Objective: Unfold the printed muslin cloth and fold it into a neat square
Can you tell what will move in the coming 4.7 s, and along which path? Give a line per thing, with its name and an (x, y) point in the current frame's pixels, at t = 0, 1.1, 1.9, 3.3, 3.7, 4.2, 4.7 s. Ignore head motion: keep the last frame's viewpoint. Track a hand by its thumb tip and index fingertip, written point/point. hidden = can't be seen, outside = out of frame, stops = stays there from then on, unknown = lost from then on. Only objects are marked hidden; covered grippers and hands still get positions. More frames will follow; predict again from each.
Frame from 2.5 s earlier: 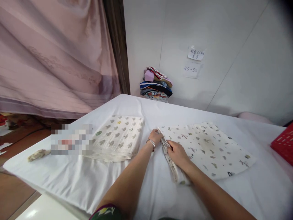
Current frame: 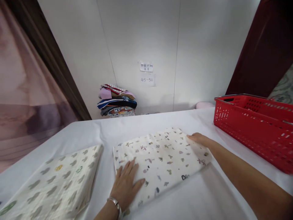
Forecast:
cream muslin cloth with small colorful prints: (160, 160) (159, 162) (159, 165) (165, 158) (165, 158) (165, 158) (167, 156)
left hand: (141, 179)/(138, 164) (135, 165)/(133, 156) (138, 147)/(131, 141) (123, 151)/(116, 147) (122, 161)/(114, 157) (122, 162)/(115, 160) (122, 162)/(116, 160)
right hand: (187, 138)/(191, 140) (178, 128)/(179, 127) (173, 125)/(173, 123) (159, 177)/(154, 162) (150, 201)/(144, 178) outside/(121, 194) (131, 204)/(117, 193)

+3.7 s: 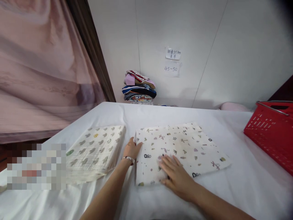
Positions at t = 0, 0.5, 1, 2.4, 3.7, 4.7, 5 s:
cream muslin cloth with small colorful prints: (179, 152) (180, 151) (182, 151) (185, 145) (196, 147) (173, 143) (175, 142)
left hand: (140, 142)/(133, 137) (140, 144)/(134, 140) (140, 143)/(135, 140) (147, 122)/(146, 121) (200, 121)/(197, 118) (169, 121)/(165, 117) (177, 144)/(177, 140)
right hand: (162, 182)/(158, 163) (140, 189)/(139, 168) (145, 178)/(136, 167) (172, 154)/(168, 136) (227, 155)/(222, 150) (194, 174)/(188, 155) (206, 133)/(202, 131)

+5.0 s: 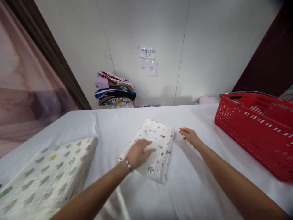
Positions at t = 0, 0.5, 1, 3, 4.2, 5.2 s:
left hand: (152, 149)/(153, 145) (161, 182)/(159, 168) (162, 178)/(159, 169) stops
right hand: (181, 132)/(179, 130) (171, 128)/(172, 129) (173, 128)/(173, 128) unknown

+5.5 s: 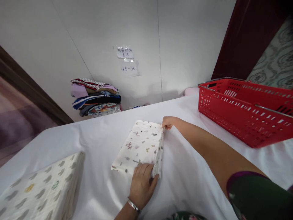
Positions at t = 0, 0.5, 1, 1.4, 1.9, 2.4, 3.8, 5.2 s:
left hand: (155, 174)/(155, 167) (155, 175)/(154, 167) (155, 175)/(155, 167) (155, 174)/(154, 167) (155, 173)/(154, 167) (155, 174)/(154, 167) (155, 176)/(154, 168) (157, 167)/(156, 168)

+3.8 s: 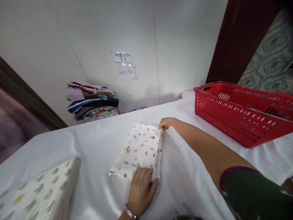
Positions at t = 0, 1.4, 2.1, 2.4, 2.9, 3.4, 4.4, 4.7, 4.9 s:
cream muslin cloth with small colorful prints: (139, 151) (140, 150) (140, 150) (140, 151) (142, 152) (145, 161) stops
left hand: (155, 179)/(154, 171) (157, 170)/(156, 171) (156, 171)/(156, 172) (157, 179)/(157, 169) (147, 186)/(152, 170) (125, 205)/(129, 185) (133, 193)/(138, 179) (132, 191)/(137, 175) (133, 194)/(140, 181)
right hand: (158, 127)/(159, 128) (161, 125)/(163, 127) (162, 129)/(162, 129) (161, 130)/(162, 127) (163, 133)/(160, 133) (172, 152)/(167, 139) (162, 173)/(152, 169) (162, 174)/(152, 167) (163, 171)/(154, 165)

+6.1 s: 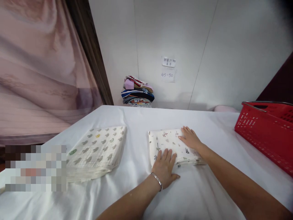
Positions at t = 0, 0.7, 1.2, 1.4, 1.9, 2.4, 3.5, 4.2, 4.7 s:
cream muslin cloth with small colorful prints: (174, 148) (176, 149) (175, 149) (175, 150) (176, 148) (177, 149) (166, 145) (165, 141) (164, 141)
left hand: (182, 177)/(177, 154) (167, 141)/(160, 133) (166, 142)/(159, 133) (170, 140)/(162, 131) (175, 142)/(168, 133) (167, 132)/(163, 129) (159, 139)/(157, 137) (172, 160)/(170, 159) (171, 159)/(170, 158)
right hand: (179, 136)/(180, 128) (181, 136)/(183, 130) (173, 140)/(174, 132) (174, 140)/(174, 132) (178, 139)/(178, 132) (187, 132)/(187, 126) (191, 131)/(191, 135) (191, 136)/(192, 137) (189, 137)/(192, 138)

